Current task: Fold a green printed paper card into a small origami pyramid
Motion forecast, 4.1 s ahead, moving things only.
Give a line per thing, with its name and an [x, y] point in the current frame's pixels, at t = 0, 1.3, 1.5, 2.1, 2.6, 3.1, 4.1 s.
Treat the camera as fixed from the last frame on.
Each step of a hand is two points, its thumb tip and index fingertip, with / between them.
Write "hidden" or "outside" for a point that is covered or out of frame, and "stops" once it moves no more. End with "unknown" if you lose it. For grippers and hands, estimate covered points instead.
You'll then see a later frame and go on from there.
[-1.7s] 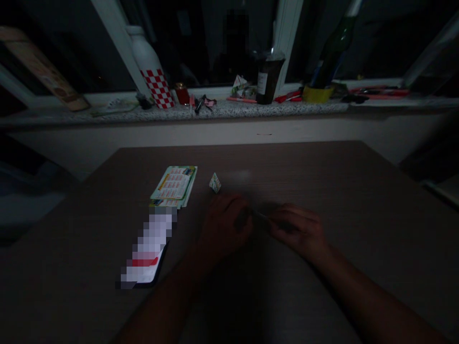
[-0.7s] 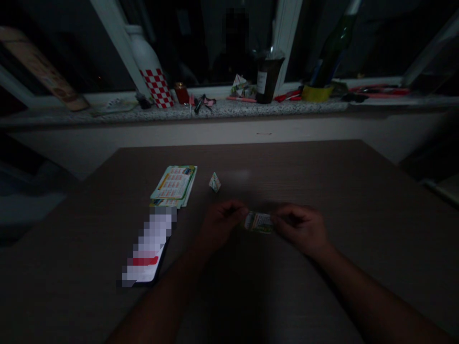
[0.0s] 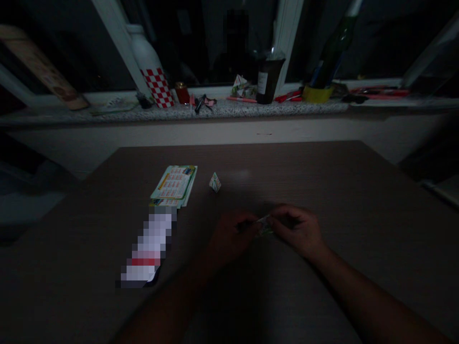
green printed paper card: [264, 226] [259, 221] [267, 224] [264, 219] [263, 214] [261, 212] [257, 210]
left hand: [261, 225]/[261, 229] [252, 217]/[253, 220] [259, 231]/[257, 235] [257, 226]/[256, 232] [253, 221]/[253, 227] unknown
right hand: [270, 220]/[270, 221] [266, 218]/[266, 217] [269, 221]/[269, 221] [272, 219]/[271, 218] [272, 215]/[272, 212] [267, 220]/[267, 213] [276, 210]/[276, 202]

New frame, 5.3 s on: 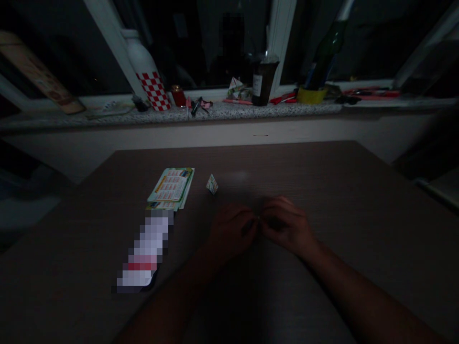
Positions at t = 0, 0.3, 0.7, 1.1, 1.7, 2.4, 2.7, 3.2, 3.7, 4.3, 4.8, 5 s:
left hand: [256, 222]/[257, 222] [249, 218]/[248, 218] [248, 218]/[249, 217] [261, 240]/[259, 216] [260, 231]/[258, 220] [240, 234]/[260, 223] [244, 236]/[259, 232] [249, 238]/[258, 234] [253, 225]/[251, 225] [255, 220]/[252, 221] stops
right hand: [262, 223]/[260, 221] [276, 210]/[275, 212] [268, 213]/[266, 206] [269, 207]/[267, 201] [259, 219]/[259, 203] [266, 213]/[260, 207] [264, 217]/[259, 211] [264, 225]/[257, 219] [265, 231]/[257, 221] [261, 227]/[257, 220] [264, 231]/[257, 220] [264, 230]/[258, 220]

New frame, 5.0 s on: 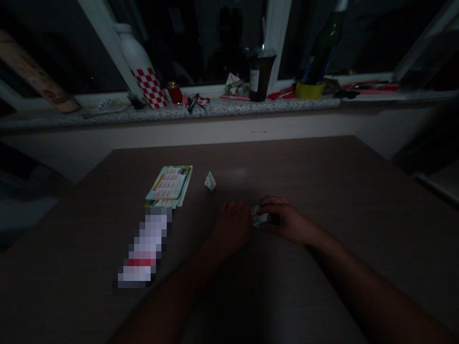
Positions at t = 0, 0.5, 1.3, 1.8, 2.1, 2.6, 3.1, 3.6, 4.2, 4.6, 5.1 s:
right hand: [262, 226]/[255, 216] [267, 208]/[261, 200] [271, 210]/[257, 195] [263, 212]/[256, 200] [263, 215]/[251, 204] [260, 220]/[252, 217] [261, 226]/[254, 218] [263, 225]/[254, 212] [259, 226]/[251, 211] stops

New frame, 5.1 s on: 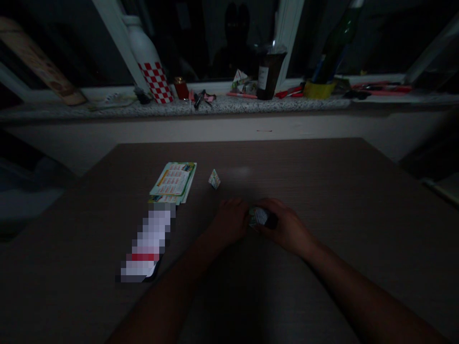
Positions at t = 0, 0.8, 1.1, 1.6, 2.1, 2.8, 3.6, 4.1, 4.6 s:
left hand: [248, 215]/[248, 215] [249, 215]/[248, 215] [249, 215]/[248, 215] [248, 215]/[248, 214] [249, 214]/[247, 215] [249, 215]/[248, 215] [249, 214]/[247, 215] [249, 215]/[247, 215] [252, 224]/[246, 215]
right hand: [261, 225]/[254, 207] [265, 221]/[254, 207] [264, 222]/[252, 211] [261, 225]/[251, 215] stops

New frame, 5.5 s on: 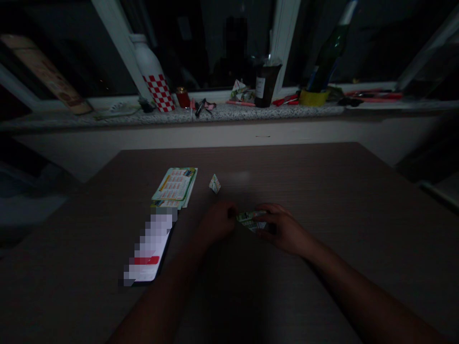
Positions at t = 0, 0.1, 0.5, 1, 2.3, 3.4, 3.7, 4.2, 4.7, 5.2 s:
left hand: [231, 218]/[238, 217] [234, 218]/[239, 216] [242, 222]/[244, 218] [251, 235]/[256, 231] [252, 231]/[250, 233] [249, 230]/[249, 232] [248, 227]/[249, 228] [248, 227]/[248, 228] [249, 228]/[250, 229] [249, 225]/[249, 225]
right hand: [259, 231]/[251, 219] [259, 231]/[251, 218] [260, 231]/[252, 213] [265, 217]/[260, 214] [262, 237]/[256, 230] [264, 229]/[262, 233] [263, 226]/[262, 231] [265, 229]/[264, 232] [261, 227]/[262, 232] [259, 225]/[258, 227]

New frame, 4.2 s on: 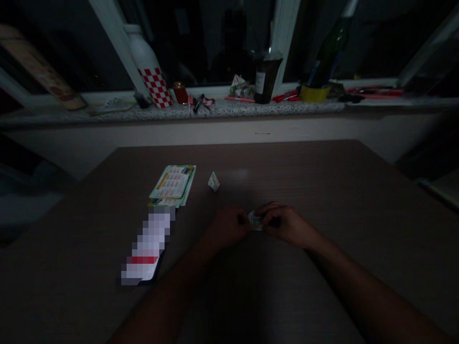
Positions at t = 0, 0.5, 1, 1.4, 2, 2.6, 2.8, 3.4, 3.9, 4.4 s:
green printed paper card: [255, 222] [255, 223] [256, 224] [255, 224] [259, 225] [256, 225] [247, 221] [255, 216] [259, 207] [257, 215]
left hand: [247, 226]/[247, 226] [248, 226]/[249, 227] [249, 223]/[248, 224] [249, 222]/[248, 224] [250, 224]/[247, 223] [239, 225]/[236, 224] [233, 223]/[231, 223] [244, 217]/[240, 215] [253, 216]/[247, 207] [252, 222]/[252, 221]
right hand: [264, 228]/[263, 230] [260, 225]/[262, 230] [258, 223]/[258, 225] [255, 224]/[255, 223] [268, 226]/[257, 218] [274, 225]/[259, 219] [275, 223]/[260, 218] [260, 219]/[260, 209] [265, 212]/[265, 199] [263, 223]/[257, 214]

